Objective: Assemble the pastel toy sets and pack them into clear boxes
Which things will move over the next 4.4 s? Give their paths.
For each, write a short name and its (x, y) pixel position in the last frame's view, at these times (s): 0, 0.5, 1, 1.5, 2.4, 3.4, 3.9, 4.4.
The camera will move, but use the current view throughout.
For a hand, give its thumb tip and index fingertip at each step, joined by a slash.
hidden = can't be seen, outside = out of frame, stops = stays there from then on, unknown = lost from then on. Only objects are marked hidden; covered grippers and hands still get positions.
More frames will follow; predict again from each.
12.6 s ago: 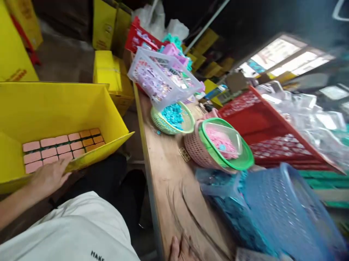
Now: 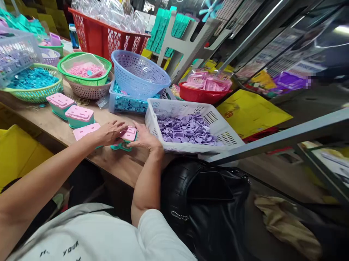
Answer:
teal toy with pink base: (80, 117) (80, 117) (80, 117) (80, 117) (80, 117) (80, 117) (80, 117) (72, 121)
teal toy with pink base: (87, 133) (87, 133) (87, 133) (87, 133) (109, 139) (112, 139) (108, 140) (110, 136)
teal toy with pink base: (125, 138) (125, 138) (121, 134) (124, 139) (97, 116) (99, 126) (101, 128) (114, 118)
left hand: (123, 141)/(128, 127) (121, 140)/(131, 132) (120, 146)/(129, 132) (117, 145)/(129, 132) (96, 143)/(101, 126) (98, 131)/(103, 118) (97, 135)/(101, 121) (79, 116)/(80, 106)

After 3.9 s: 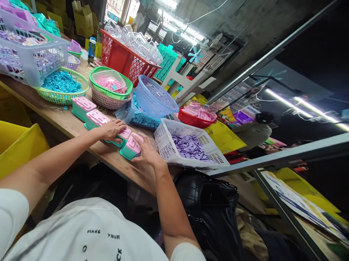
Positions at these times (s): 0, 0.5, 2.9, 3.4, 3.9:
teal toy with pink base: (83, 108) (83, 108) (85, 114) (88, 109) (92, 104)
teal toy with pink base: (97, 120) (99, 125) hidden (104, 116) (112, 121)
teal toy with pink base: (131, 147) (134, 144) (146, 144) stops
teal toy with pink base: (121, 135) (135, 127) stops
round light blue basket: (156, 98) (156, 98) (156, 98) (156, 98) (160, 91)
left hand: (121, 141)/(125, 129) (108, 122)/(108, 112) (99, 120)/(100, 108) unknown
right hand: (131, 161)/(132, 137) (127, 138)/(139, 134) unknown

